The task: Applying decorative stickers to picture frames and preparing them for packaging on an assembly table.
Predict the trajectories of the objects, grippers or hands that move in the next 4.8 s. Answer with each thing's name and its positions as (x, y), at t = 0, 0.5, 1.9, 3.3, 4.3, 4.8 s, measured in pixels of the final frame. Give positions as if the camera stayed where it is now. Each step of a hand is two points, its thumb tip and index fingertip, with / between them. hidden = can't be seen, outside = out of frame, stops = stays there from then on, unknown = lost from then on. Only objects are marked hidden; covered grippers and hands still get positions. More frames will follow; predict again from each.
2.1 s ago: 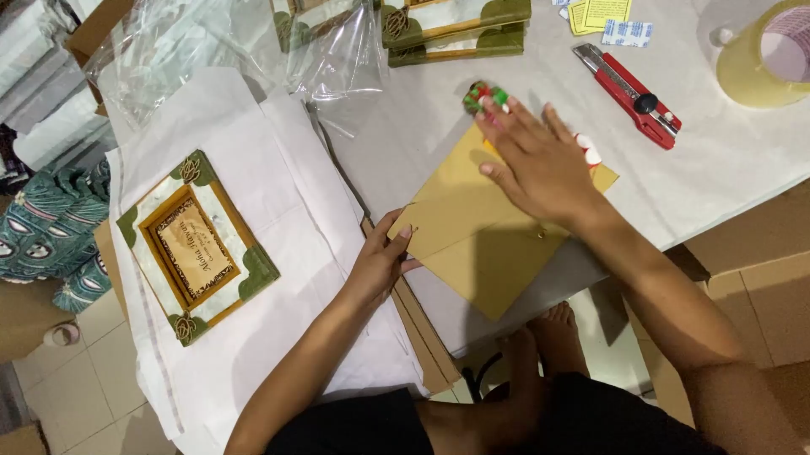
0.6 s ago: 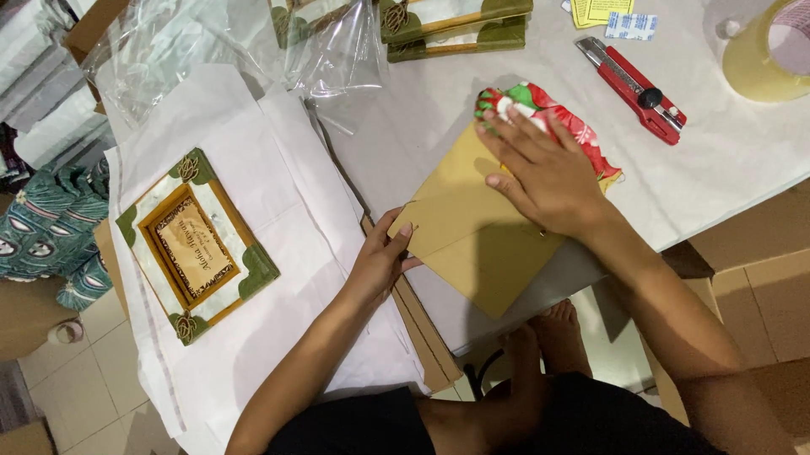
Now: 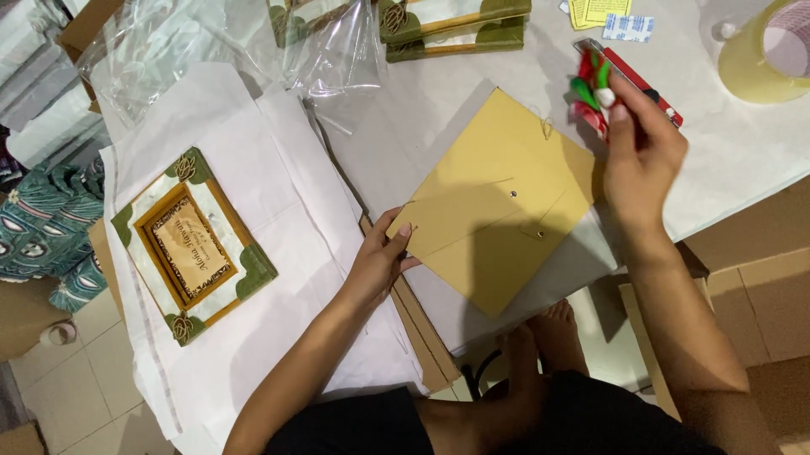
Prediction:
red floral cloth: (591, 94) (548, 180) (544, 192) (514, 173) (582, 115) (476, 182)
right hand: (619, 105)/(616, 79) (496, 230)/(486, 178) (476, 242)/(463, 188) (473, 246)/(455, 208) (571, 161)/(576, 111) (444, 254)/(425, 203)

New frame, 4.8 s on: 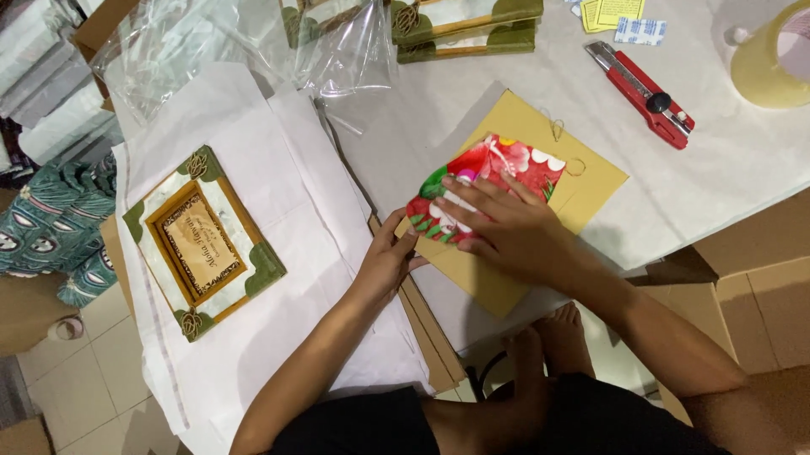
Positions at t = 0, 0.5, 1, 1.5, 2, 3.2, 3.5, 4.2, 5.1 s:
red floral cloth: (487, 181) (510, 140) (512, 115) (487, 177) (495, 151) (472, 205) (491, 180) (563, 127) (497, 192)
right hand: (454, 252)/(436, 202) (475, 195)/(468, 147) (509, 151)/(503, 109) (490, 211)/(484, 178) (467, 211)/(452, 163) (444, 263)/(423, 225) (456, 233)/(447, 184) (556, 150)/(550, 113) (425, 269)/(438, 193)

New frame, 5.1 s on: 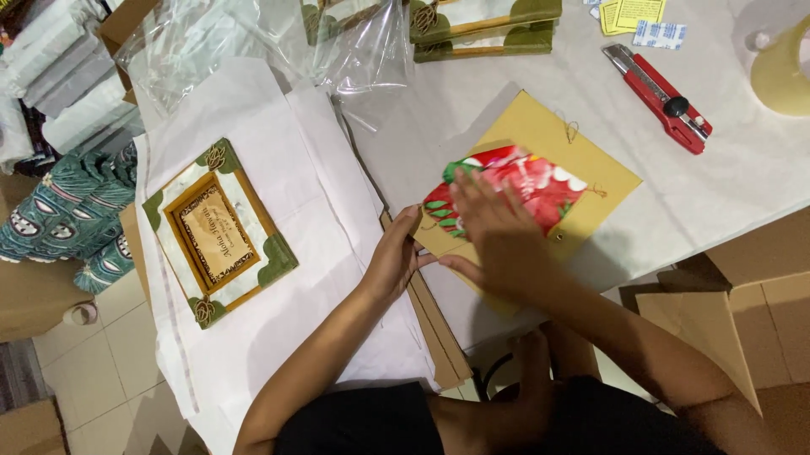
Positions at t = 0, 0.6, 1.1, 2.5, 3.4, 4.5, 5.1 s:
red floral cloth: (509, 190) (492, 228) (506, 246) (481, 227) (534, 181) (434, 241) (485, 294)
right hand: (434, 263)/(450, 189) (462, 285)/(435, 252) (484, 297)/(457, 279) (463, 272)/(470, 206) (533, 197)/(535, 154) (458, 265)/(422, 236) (496, 311)/(478, 283)

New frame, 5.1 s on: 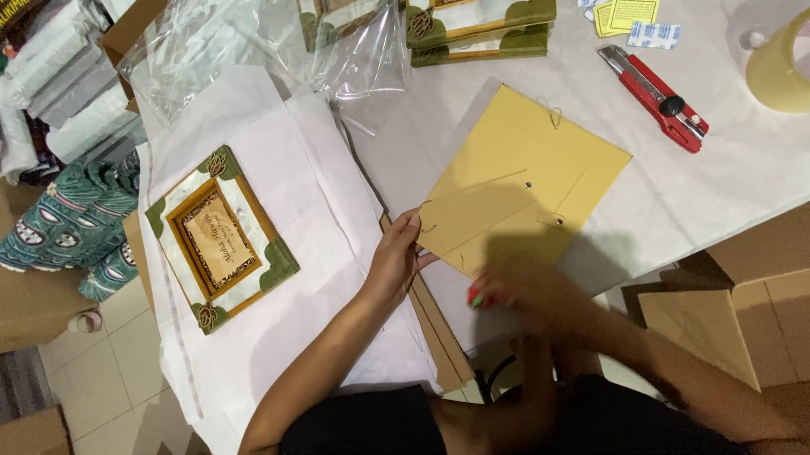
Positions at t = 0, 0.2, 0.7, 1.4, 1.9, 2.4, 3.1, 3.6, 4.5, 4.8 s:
red floral cloth: (482, 296) (564, 189) (501, 176) (465, 294) (492, 163) (420, 227) (475, 266) (594, 206) (427, 217) (431, 242)
right hand: (494, 313)/(475, 286) (575, 187)/(563, 152) (469, 250)/(481, 189) (485, 291)/(447, 286) (473, 198)/(495, 139) (419, 262)/(413, 208) (481, 300)/(463, 267) (603, 218)/(569, 188) (423, 262)/(414, 205) (444, 280)/(418, 239)

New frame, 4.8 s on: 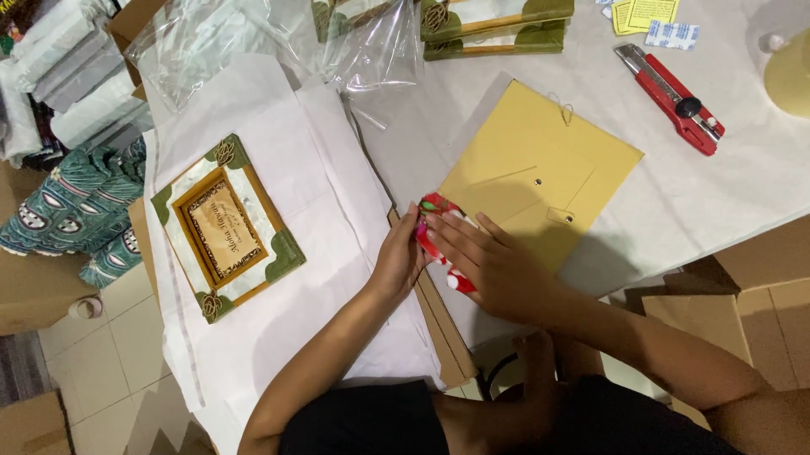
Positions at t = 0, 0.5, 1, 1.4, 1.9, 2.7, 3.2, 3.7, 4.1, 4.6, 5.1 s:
red floral cloth: (440, 238) (488, 281) (524, 203) (462, 204) (442, 241) (487, 274) (537, 233) (519, 223) (483, 207) (439, 220) (447, 255)
right hand: (452, 276)/(427, 234) (500, 317)/(476, 277) (513, 248)/(515, 196) (445, 267)/(453, 193) (448, 294)/(425, 241) (499, 320)/(481, 296) (538, 265)/(540, 214) (494, 272)/(516, 200) (456, 265)/(475, 187) (437, 274)/(429, 210) (477, 269)/(435, 248)

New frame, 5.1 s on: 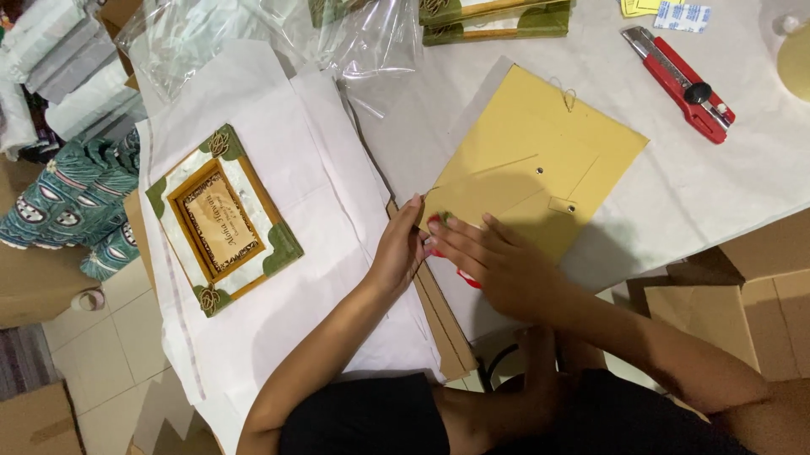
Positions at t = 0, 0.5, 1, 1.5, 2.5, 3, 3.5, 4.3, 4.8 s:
red floral cloth: (445, 248) (530, 308) (527, 213) (511, 198) (448, 218) (475, 254) (516, 214) (473, 271) (575, 297)
picture frame with yellow cardboard back: (528, 179) (529, 179) (528, 179) (527, 178) (527, 175) (529, 174) (529, 174) (529, 171) (448, 167)
left hand: (417, 198)/(438, 195) (418, 196)/(442, 192) (419, 196)/(442, 191) (420, 195)/(443, 191) (417, 197)/(437, 193) (418, 195)/(439, 193) (417, 197)/(440, 190) (424, 203)/(435, 193) (366, 225)/(369, 182)
right hand: (476, 262)/(433, 240) (534, 303)/(505, 293) (510, 254)/(514, 198) (480, 247)/(492, 179) (445, 246)/(429, 205) (489, 289)/(465, 273) (511, 243)/(513, 195) (480, 287)/(464, 282) (559, 302)/(558, 312)

